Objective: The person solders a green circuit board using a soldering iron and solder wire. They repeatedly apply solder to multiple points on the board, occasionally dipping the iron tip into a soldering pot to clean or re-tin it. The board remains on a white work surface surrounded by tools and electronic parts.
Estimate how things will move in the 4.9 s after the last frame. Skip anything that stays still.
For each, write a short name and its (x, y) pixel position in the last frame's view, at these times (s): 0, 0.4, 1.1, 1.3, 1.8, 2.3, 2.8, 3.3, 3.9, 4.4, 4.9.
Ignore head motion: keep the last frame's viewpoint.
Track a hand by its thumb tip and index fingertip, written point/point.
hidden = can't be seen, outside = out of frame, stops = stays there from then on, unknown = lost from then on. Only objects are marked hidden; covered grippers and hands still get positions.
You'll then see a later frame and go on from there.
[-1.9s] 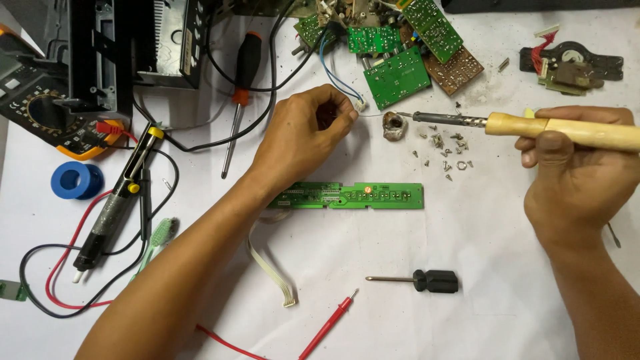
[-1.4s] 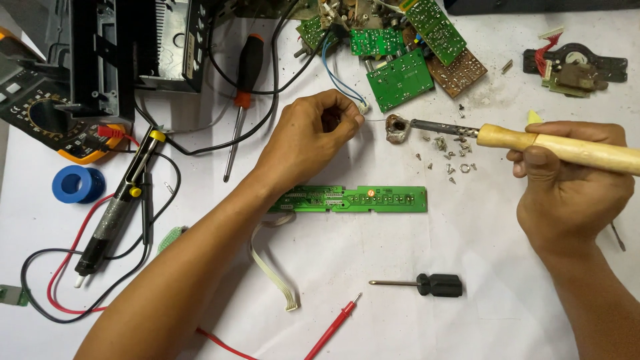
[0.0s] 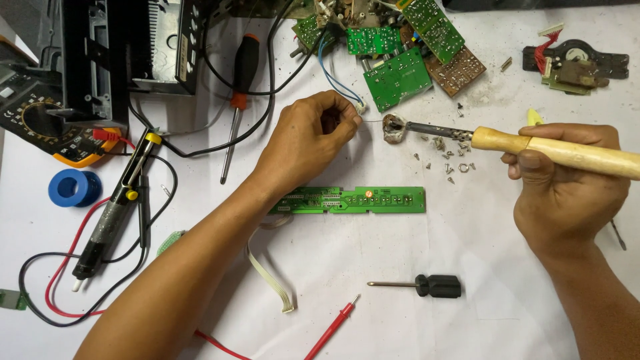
wooden-handled soldering iron: (510, 143) (512, 144) (516, 143) (522, 142) (527, 144) (524, 145) (523, 145) stops
thin solder wire: (372, 121) (372, 121) (372, 121) (373, 120) (377, 123) (380, 132) (378, 127) (378, 122) stops
left hand: (356, 118)/(354, 129) (354, 117)/(352, 128) (354, 118)/(354, 128) (355, 119)/(355, 127) (360, 123)/(360, 131) (359, 131)/(360, 133) (359, 129)/(362, 131) (359, 126)/(359, 128) stops
right hand: (532, 146)/(545, 135) (536, 149)/(552, 135) (544, 148)/(556, 137) (563, 144)/(560, 137) (572, 152)/(569, 142) (571, 155)/(568, 143) (564, 155)/(568, 143) (553, 154)/(556, 142) stops

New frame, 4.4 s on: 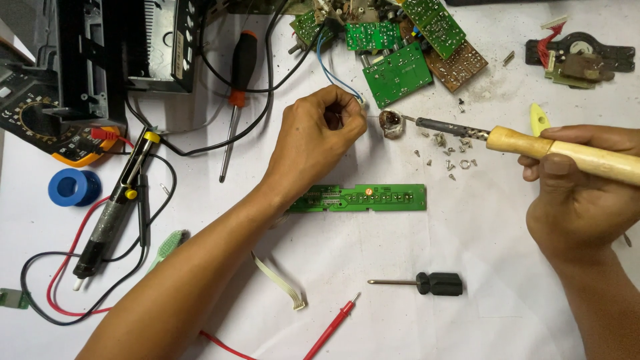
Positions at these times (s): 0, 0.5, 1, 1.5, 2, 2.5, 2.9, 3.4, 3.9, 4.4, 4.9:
wooden-handled soldering iron: (521, 144) (521, 144) (522, 144) (523, 143) (521, 144) (522, 144) (522, 143) (522, 143) (533, 128) (530, 129) (506, 176)
thin solder wire: (375, 117) (376, 118) (377, 119) (374, 116) (376, 119) (374, 117) (374, 115) (374, 116) (358, 100) (331, 195) (331, 201)
left hand: (355, 122)/(358, 125) (357, 121)/(357, 126) (356, 123)/(358, 128) (355, 121)/(357, 125) (355, 123)/(356, 127) (356, 120)/(358, 125) (356, 119)/(359, 123) (355, 120)/(359, 123) (338, 99)/(338, 106) (315, 192)/(315, 190) (314, 204)/(310, 202)
right hand: (557, 152)/(556, 139) (559, 151)/(560, 140) (559, 149)/(560, 139) (559, 153)/(562, 138) (555, 152)/(558, 139) (558, 151)/(561, 138) (558, 150)/(557, 140) (558, 151)/(561, 139) (615, 131)/(585, 128) (631, 135)/(587, 125) (583, 171)/(558, 175)

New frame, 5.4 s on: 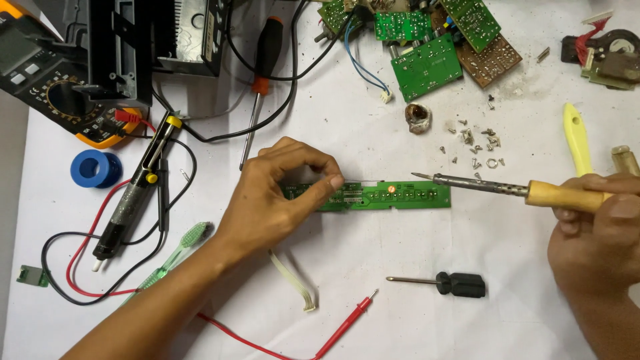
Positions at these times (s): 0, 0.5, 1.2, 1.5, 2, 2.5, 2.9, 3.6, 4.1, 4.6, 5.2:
wooden-handled soldering iron: (532, 193) (520, 220) (518, 232) (517, 232) (515, 233) (514, 232) (514, 232) (513, 232) (516, 233) (517, 232) (510, 235)
thin solder wire: (360, 181) (371, 192) (370, 193) (370, 193) (370, 193) (370, 193) (370, 192) (370, 193) (370, 193) (370, 191) (360, 189)
left hand: (339, 180)/(339, 179) (356, 191)/(351, 190) (354, 191)/(350, 190) (355, 189)/(351, 188) (355, 190)/(351, 189) (355, 190)/(351, 189) (355, 190)/(351, 189) (354, 190)/(350, 189) (356, 190)/(350, 189) (355, 190)/(349, 189) (342, 182)/(339, 184)
right hand: (599, 211)/(594, 189) (583, 222)/(569, 224) (565, 236)/(576, 222) (565, 238)/(565, 226) (556, 242)/(564, 225) (555, 240)/(574, 222) (554, 239)/(561, 225) (554, 241)/(564, 224) (563, 241)/(568, 225) (566, 246)/(568, 226) (545, 247)/(551, 224)

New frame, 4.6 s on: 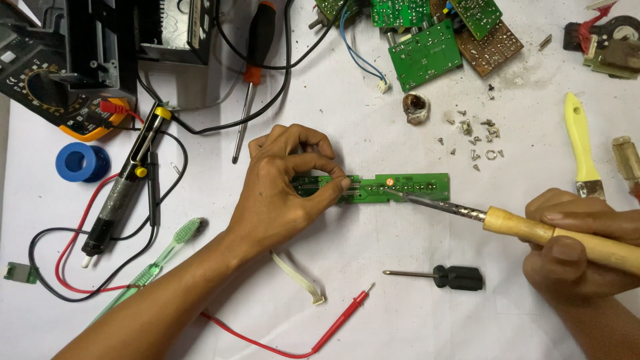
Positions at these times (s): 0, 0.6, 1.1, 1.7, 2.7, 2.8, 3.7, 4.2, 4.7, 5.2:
wooden-handled soldering iron: (515, 226) (508, 229) (503, 228) (504, 228) (509, 227) (508, 227) (501, 230) stops
thin solder wire: (365, 185) (355, 182) (356, 185) (357, 184) (357, 184) (354, 183) stops
left hand: (350, 184)/(344, 183) (337, 176)/(333, 178) (340, 180)/(336, 180) (340, 181)/(336, 182) (339, 178)/(335, 178) (338, 178)/(334, 178) (333, 179)/(331, 179) stops
right hand: (565, 240)/(567, 220) (543, 242)/(549, 218) (540, 241)/(549, 216) (539, 240)/(548, 216) (548, 243)/(556, 218) (551, 244)/(557, 219) (536, 246)/(550, 221) (532, 245)/(544, 220) (532, 244)/(539, 219) (527, 240)/(533, 219)

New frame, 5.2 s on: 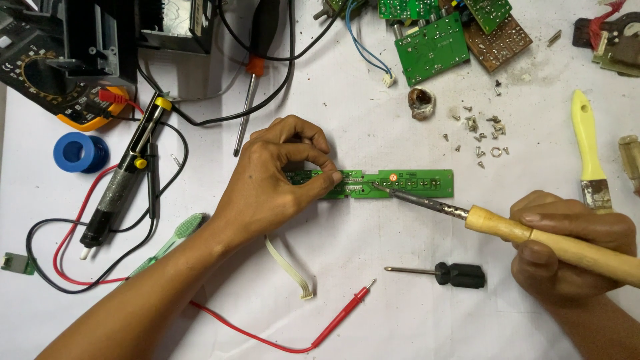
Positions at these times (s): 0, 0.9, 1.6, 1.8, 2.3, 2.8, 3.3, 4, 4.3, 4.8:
wooden-handled soldering iron: (505, 229) (510, 228) (514, 223) (519, 210) (533, 183) (535, 176) (533, 186) (520, 208) (515, 211) (513, 213)
thin solder wire: (356, 180) (356, 179) (355, 177) (351, 172) (331, 159) (360, 173) (363, 173) (363, 181) stops
long green circuit board with ribbon cable: (368, 185) (368, 185) (368, 185) (368, 185) (368, 185) (393, 192) stops
left hand: (337, 174)/(335, 174) (338, 173)/(334, 174) (336, 171)/(334, 174) (333, 169)/(331, 170) (307, 161)/(303, 168) (332, 178)/(332, 183) (342, 177)/(343, 171) (344, 181)/(343, 179) stops
right hand: (533, 239)/(539, 218) (549, 248)/(559, 220) (572, 249)/(571, 218) (584, 231)/(571, 209) (620, 210)/(591, 185) (616, 177)/(595, 179) (620, 200)/(604, 189) (578, 215)/(571, 211) (557, 210)/(541, 237) (555, 212)/(548, 226)

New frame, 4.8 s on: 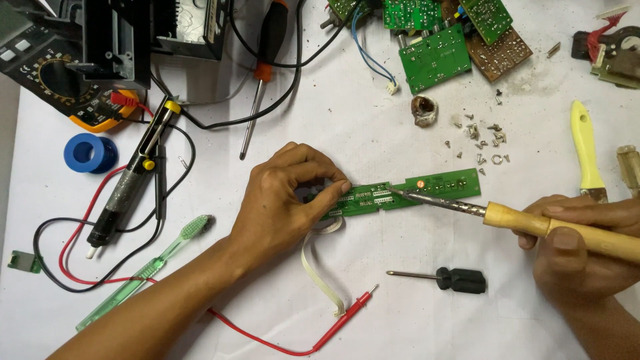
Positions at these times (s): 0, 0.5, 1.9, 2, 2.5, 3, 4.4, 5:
right hand: (555, 218)/(548, 232) (554, 218)/(550, 229) (556, 222)/(543, 249) (550, 219)/(540, 248) (546, 217)/(533, 248) (544, 224)/(545, 219) (542, 222)/(542, 223) (563, 232)/(550, 228)

